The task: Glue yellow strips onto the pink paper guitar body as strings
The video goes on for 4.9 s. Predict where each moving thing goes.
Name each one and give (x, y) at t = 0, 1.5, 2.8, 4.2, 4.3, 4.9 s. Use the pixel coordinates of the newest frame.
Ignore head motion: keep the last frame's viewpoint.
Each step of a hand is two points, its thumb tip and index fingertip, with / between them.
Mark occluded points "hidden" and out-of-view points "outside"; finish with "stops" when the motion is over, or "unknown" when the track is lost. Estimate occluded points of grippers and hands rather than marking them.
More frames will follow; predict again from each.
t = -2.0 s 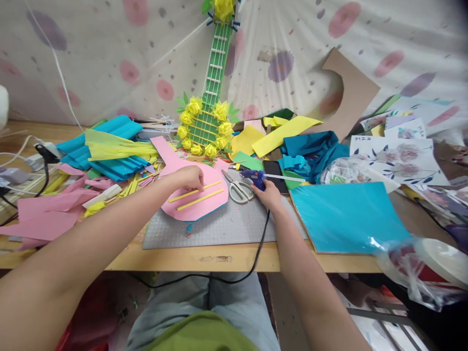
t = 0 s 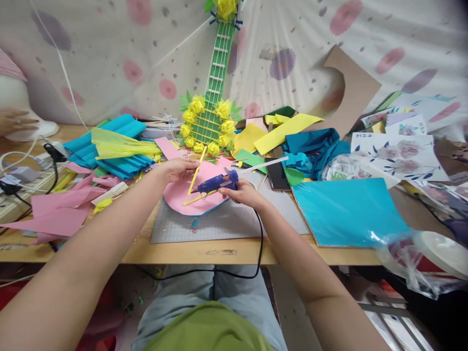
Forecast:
blue hot glue gun: (221, 182) (225, 173) (229, 169) (237, 161) (238, 161) (242, 160)
yellow paper strip: (197, 171) (199, 174) (198, 178) (196, 181) (196, 182) (193, 185)
left hand: (201, 166)/(201, 165) (202, 170)/(205, 170) (201, 173)/(203, 172) (200, 177)/(199, 177) stops
right hand: (218, 190)/(223, 195) (222, 181)/(230, 188) (226, 177)/(233, 184) (232, 167)/(237, 175) (233, 167)/(239, 176) (237, 165)/(244, 176)

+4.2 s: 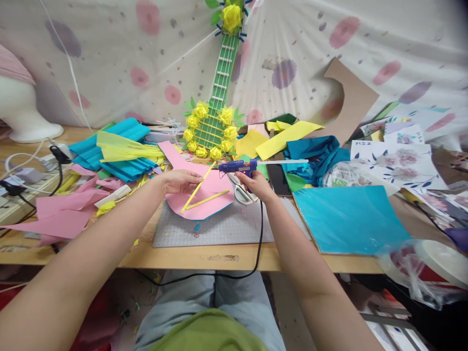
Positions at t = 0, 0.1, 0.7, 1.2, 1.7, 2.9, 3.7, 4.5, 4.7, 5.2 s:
blue hot glue gun: (240, 167) (241, 167) (245, 165) (241, 168) (234, 173) (263, 180) stops
left hand: (204, 182)/(202, 181) (204, 182)/(202, 182) (203, 184)/(202, 184) (203, 183)/(202, 183) (203, 183)/(202, 184) (207, 186)/(207, 185) (209, 188)/(209, 186) stops
right hand: (235, 173)/(240, 180) (236, 172)/(242, 181) (240, 170)/(246, 181) (236, 174)/(242, 182) (231, 180)/(237, 185) (254, 194)/(267, 195) (227, 178)/(226, 179) stops

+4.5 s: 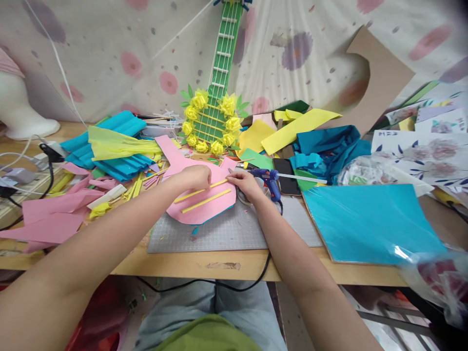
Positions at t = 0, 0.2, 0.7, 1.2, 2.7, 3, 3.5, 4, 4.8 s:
pink paper guitar body: (200, 191) (200, 191) (200, 191) (200, 191) (199, 190) (200, 190) (201, 189) (198, 186) (200, 181)
left hand: (208, 189)/(208, 186) (206, 189)/(207, 186) (209, 191)/(208, 187) (204, 171)/(204, 173) (202, 178)/(208, 173) (206, 183)/(209, 172) (207, 186)/(208, 172) (206, 184)/(205, 170) (215, 184)/(226, 179)

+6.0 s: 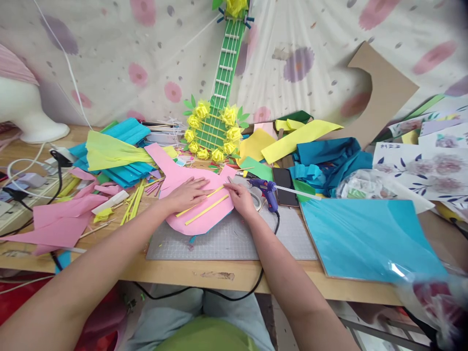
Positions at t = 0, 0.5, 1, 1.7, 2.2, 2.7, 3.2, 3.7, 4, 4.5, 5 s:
yellow paper strip: hidden hidden hidden (136, 209) (134, 206) (141, 188) (201, 192) stops
left hand: (206, 197)/(215, 191) (206, 198)/(215, 192) (206, 198)/(214, 191) (147, 186)/(139, 186) (145, 199)/(131, 199) (159, 175)/(154, 177) (206, 189)/(209, 188) stops
right hand: (230, 190)/(223, 186) (230, 190)/(223, 186) (230, 189)/(223, 185) (236, 188)/(237, 181) (236, 187)/(236, 182) (236, 188)/(235, 182) (235, 188)/(235, 183) (236, 188)/(235, 183) (236, 189)/(235, 183) (240, 184)/(236, 182) (239, 185)/(236, 182)

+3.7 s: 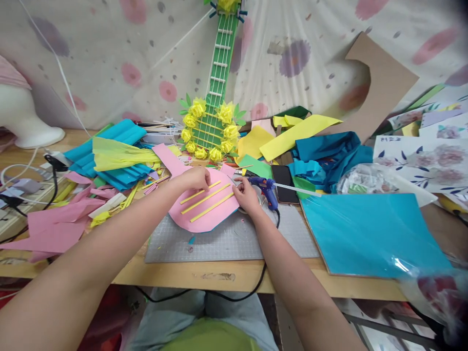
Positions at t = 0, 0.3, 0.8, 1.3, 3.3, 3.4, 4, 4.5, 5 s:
yellow paper strip: (200, 192) (201, 193) (200, 192) (201, 192) (127, 211) stops
yellow paper strip: hidden hidden hidden hidden (166, 170) (171, 173) (200, 190) stops
left hand: (206, 191)/(208, 187) (206, 191)/(208, 187) (207, 191)/(207, 187) (206, 189)/(208, 188) (160, 173)/(158, 172) unknown

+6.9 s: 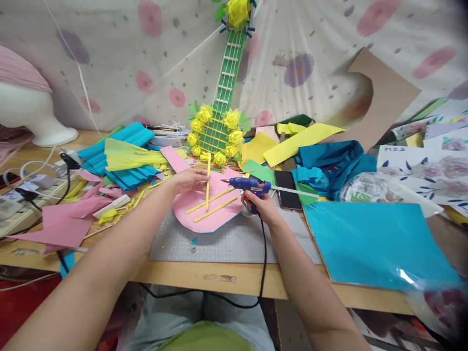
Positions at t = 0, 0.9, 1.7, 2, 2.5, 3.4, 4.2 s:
blue hot glue gun: (250, 186) (240, 198) (243, 195) (244, 193) (246, 191) hidden (249, 187)
yellow paper strip: (208, 181) (209, 178) (213, 181) (214, 182) (215, 186) (214, 192) (211, 193)
left hand: (213, 179)/(212, 177) (214, 177)/(211, 179) (219, 179)/(213, 181) (220, 180)/(216, 182) (221, 183)/(218, 185) (221, 188)/(219, 192) (217, 191)/(211, 194)
right hand: (245, 192)/(244, 200) (235, 205)/(238, 207) (237, 201)/(236, 201) (238, 199)/(238, 201) (240, 197)/(242, 201) unknown

